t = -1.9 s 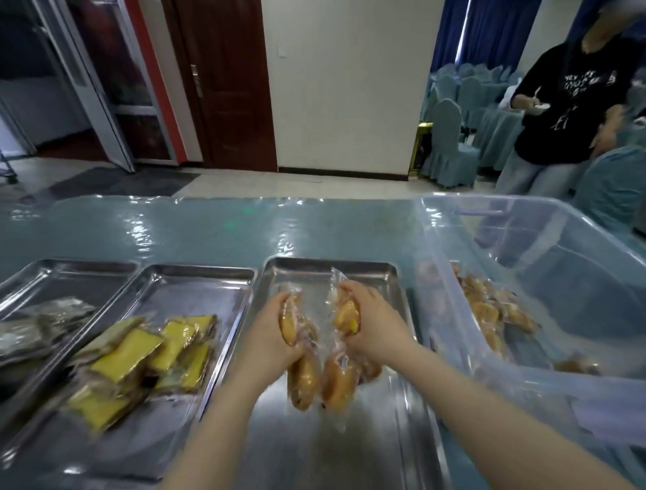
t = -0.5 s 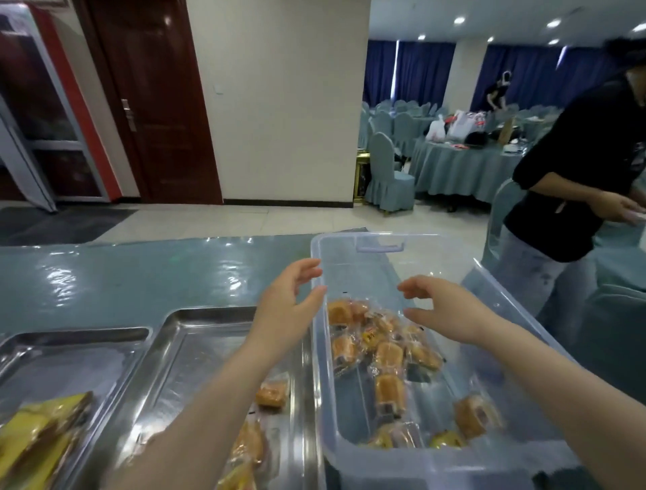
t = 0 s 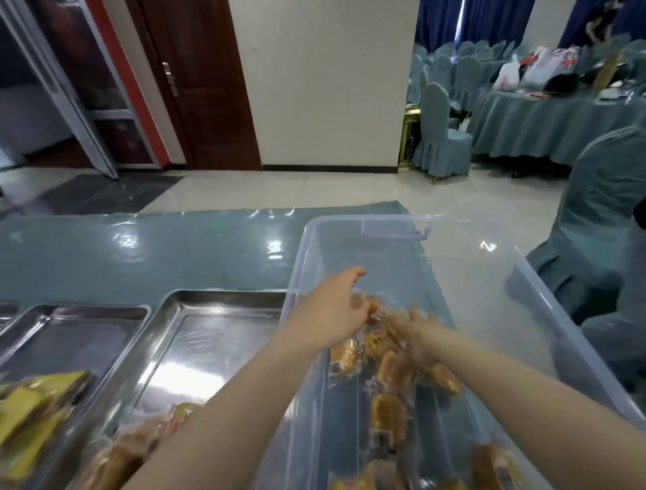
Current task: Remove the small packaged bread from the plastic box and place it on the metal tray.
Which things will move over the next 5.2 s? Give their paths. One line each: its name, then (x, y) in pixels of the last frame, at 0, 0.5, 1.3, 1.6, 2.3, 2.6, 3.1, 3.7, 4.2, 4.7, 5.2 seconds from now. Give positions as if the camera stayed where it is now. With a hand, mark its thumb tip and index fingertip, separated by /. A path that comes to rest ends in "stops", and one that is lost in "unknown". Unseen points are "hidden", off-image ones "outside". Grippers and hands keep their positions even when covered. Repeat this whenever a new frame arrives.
bunch of small packaged buns: (360, 338) (360, 338) (360, 338) (371, 342) (362, 325) (374, 300) (329, 206) (133, 396) (155, 415) stops
bunch of small packaged buns: (402, 382) (407, 380) (450, 349) (440, 362) (445, 364) (443, 340) (421, 272) (170, 366) (202, 427) stops
left hand: (365, 301)/(361, 265) (364, 311)/(369, 289) (375, 342)/(358, 285) (387, 335)/(367, 287) (371, 343)/(366, 319) (383, 319)/(377, 298) (336, 247)/(327, 209) (122, 440)/(123, 400) (80, 479)/(59, 398) (53, 446)/(71, 422) (266, 367)/(279, 346)
right hand: (396, 368)/(381, 304) (392, 380)/(378, 344) (441, 343)/(420, 302) (435, 353)/(407, 318) (437, 354)/(407, 315) (436, 334)/(415, 295) (404, 277)/(415, 220) (117, 390)/(119, 319) (145, 455)/(168, 356) (123, 417)/(123, 390) (389, 440)/(375, 421)

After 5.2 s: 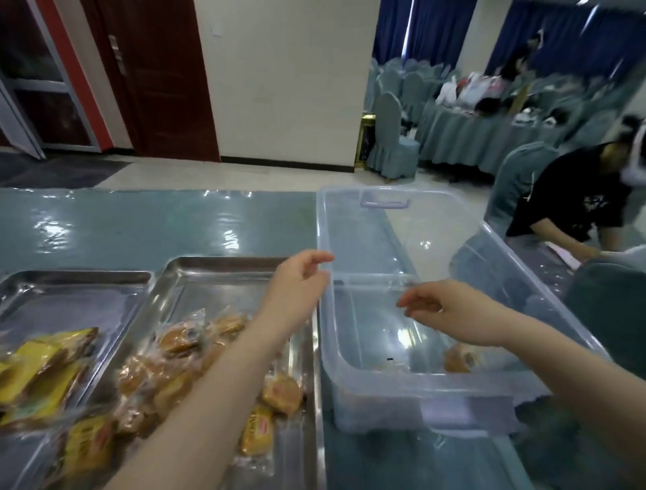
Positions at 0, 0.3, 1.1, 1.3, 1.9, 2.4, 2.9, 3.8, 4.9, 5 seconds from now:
bunch of small packaged buns: (449, 362) (449, 362) (383, 355) (386, 351) (379, 364) (367, 364) (372, 348) (270, 247) (180, 398) (185, 391)
left hand: (326, 271)/(336, 256) (364, 280)/(353, 254) (361, 282)/(349, 260) (361, 281)/(349, 260) (360, 282)/(347, 260) (360, 280)/(346, 254) (359, 280)/(346, 254) (255, 247)/(252, 223) (134, 448)/(134, 411) (120, 447)/(122, 415)
right hand: (411, 315)/(398, 308) (446, 357)/(421, 330) (416, 316)/(390, 298) (401, 320)/(378, 294) (427, 370)/(382, 329) (377, 408)/(337, 352) (381, 360)/(346, 342) (281, 276)/(268, 207) (191, 453)/(209, 352) (206, 432)/(212, 340)

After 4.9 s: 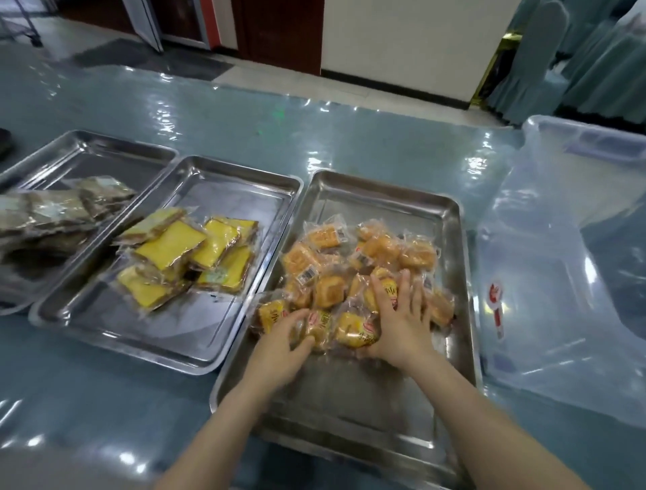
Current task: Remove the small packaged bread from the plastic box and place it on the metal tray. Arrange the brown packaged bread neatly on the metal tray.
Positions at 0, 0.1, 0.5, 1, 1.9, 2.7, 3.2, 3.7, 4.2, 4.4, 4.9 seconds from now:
bunch of small packaged buns: (373, 308) (374, 303) (369, 307) (316, 319) hidden hidden hidden hidden hidden hidden hidden
brown packaged bread slice: (104, 191) (104, 191) (104, 191) (104, 191) (104, 191) (71, 169) (89, 169) (85, 153) (80, 156) stops
brown packaged bread slice: hidden hidden hidden hidden hidden (60, 175) (60, 175) (60, 175) (67, 181) (67, 143) (114, 163)
left hand: (315, 336)/(312, 305) (305, 332)/(304, 305) (266, 334)/(271, 311) (101, 323)/(111, 303) outside (42, 155)/(46, 139) (71, 178)/(86, 162) (76, 171)/(80, 148) (69, 209)/(67, 176) (67, 208)/(70, 177) (67, 208)/(73, 179)
right hand: (352, 353)/(378, 272) (362, 341)/(380, 262) (341, 314)/(348, 254) (172, 304)/(159, 280) (74, 217)/(64, 204) (78, 143)/(64, 144) (91, 179)/(95, 174) (86, 171)/(94, 161) (98, 196)/(105, 191) (102, 163)/(95, 153) (102, 194)/(123, 179)

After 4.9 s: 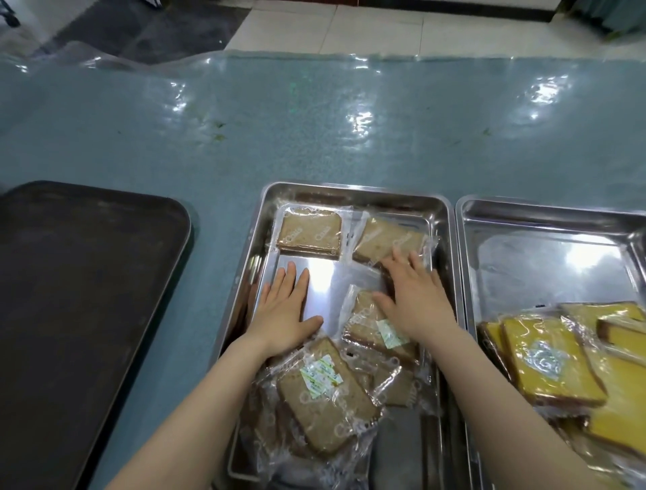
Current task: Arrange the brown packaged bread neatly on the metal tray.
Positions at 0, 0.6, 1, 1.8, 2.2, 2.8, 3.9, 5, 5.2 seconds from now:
brown packaged bread slice: (382, 323) (380, 331) (387, 302) (398, 301) (400, 300) (392, 288) stops
brown packaged bread slice: (326, 394) (327, 396) (327, 391) (294, 269) (310, 301) (302, 276) (299, 286) stops
brown packaged bread slice: (389, 379) (389, 379) (389, 379) (389, 379) (389, 379) (389, 379) (388, 381) (390, 359) (390, 359)
brown packaged bread slice: hidden hidden hidden (332, 413) (332, 413) (332, 413) (314, 443) (217, 360) (220, 350)
brown packaged bread slice: hidden hidden hidden (282, 385) (282, 385) (282, 385) (282, 385) (309, 385) (338, 386)
left hand: (321, 315)/(304, 265) (314, 348)/(308, 349) (317, 360)/(310, 340) (268, 290)/(268, 276) (307, 339)/(304, 281) (334, 309)/(327, 278) (298, 417)/(288, 400) (166, 375)/(159, 371) (178, 362)/(166, 351)
right hand: (374, 290)/(382, 256) (387, 369)/(382, 307) (406, 284)/(417, 257) (383, 321)/(375, 298) (384, 322)/(374, 298) (374, 303)/(367, 290) (406, 373)/(395, 353) (312, 432)/(320, 410) (352, 435)/(358, 425)

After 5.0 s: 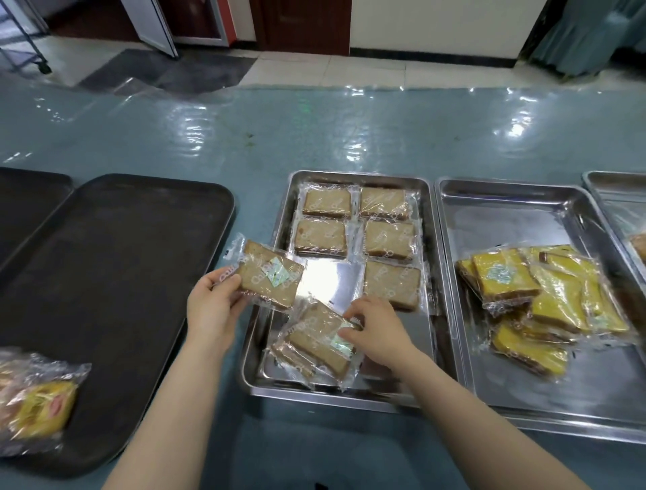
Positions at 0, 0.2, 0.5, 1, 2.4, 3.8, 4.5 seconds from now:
brown packaged bread slice: (268, 274) (273, 261) (319, 255) (311, 275) stops
brown packaged bread slice: (325, 336) (350, 331) (398, 326) (409, 338) (392, 340) (401, 340) (413, 344)
brown packaged bread slice: (295, 357) (295, 357) (295, 357) (295, 357) (312, 331) (291, 337) (291, 337)
left hand: (237, 277)/(234, 270) (249, 261)/(243, 251) (318, 260)/(325, 245) (346, 315)/(339, 278) (329, 351)/(323, 306) (392, 317)/(370, 275) (426, 347)/(378, 302)
right hand: (337, 328)/(341, 317) (367, 327)/(371, 315) (412, 328)/(417, 311) (425, 335)/(427, 316) (389, 374)/(390, 352) (468, 309)/(458, 287) (420, 302)/(403, 270)

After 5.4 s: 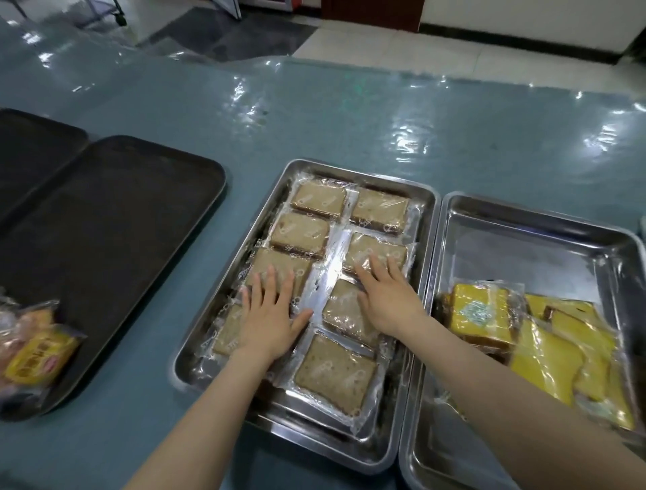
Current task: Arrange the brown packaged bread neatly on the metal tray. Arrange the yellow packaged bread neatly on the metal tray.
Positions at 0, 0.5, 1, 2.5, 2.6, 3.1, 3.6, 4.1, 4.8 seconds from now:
yellow packaged bread slice: (480, 313) (480, 313) (480, 313) (485, 294) (483, 290) (480, 274) (499, 247) (499, 248) (505, 243)
yellow packaged bread slice: (583, 338) (583, 338) (583, 338) (604, 308) (590, 297) (574, 259) (588, 261) (594, 262) (596, 263)
left hand: (310, 306)/(288, 267) (325, 269)/(306, 234) (330, 268)/(319, 235) (510, 347)/(498, 301) (506, 336)/(493, 293) (492, 296)/(493, 270) (477, 231)/(474, 227) (508, 284)/(502, 252) (508, 338)/(492, 298)
right hand: (359, 288)/(358, 257) (364, 242)/(367, 215) (362, 246)/(373, 216) (592, 328)/(604, 310) (594, 304)/(603, 294) (541, 289)/(535, 265) (566, 276)/(568, 262) (564, 280)/(573, 263) (559, 310)/(555, 317)

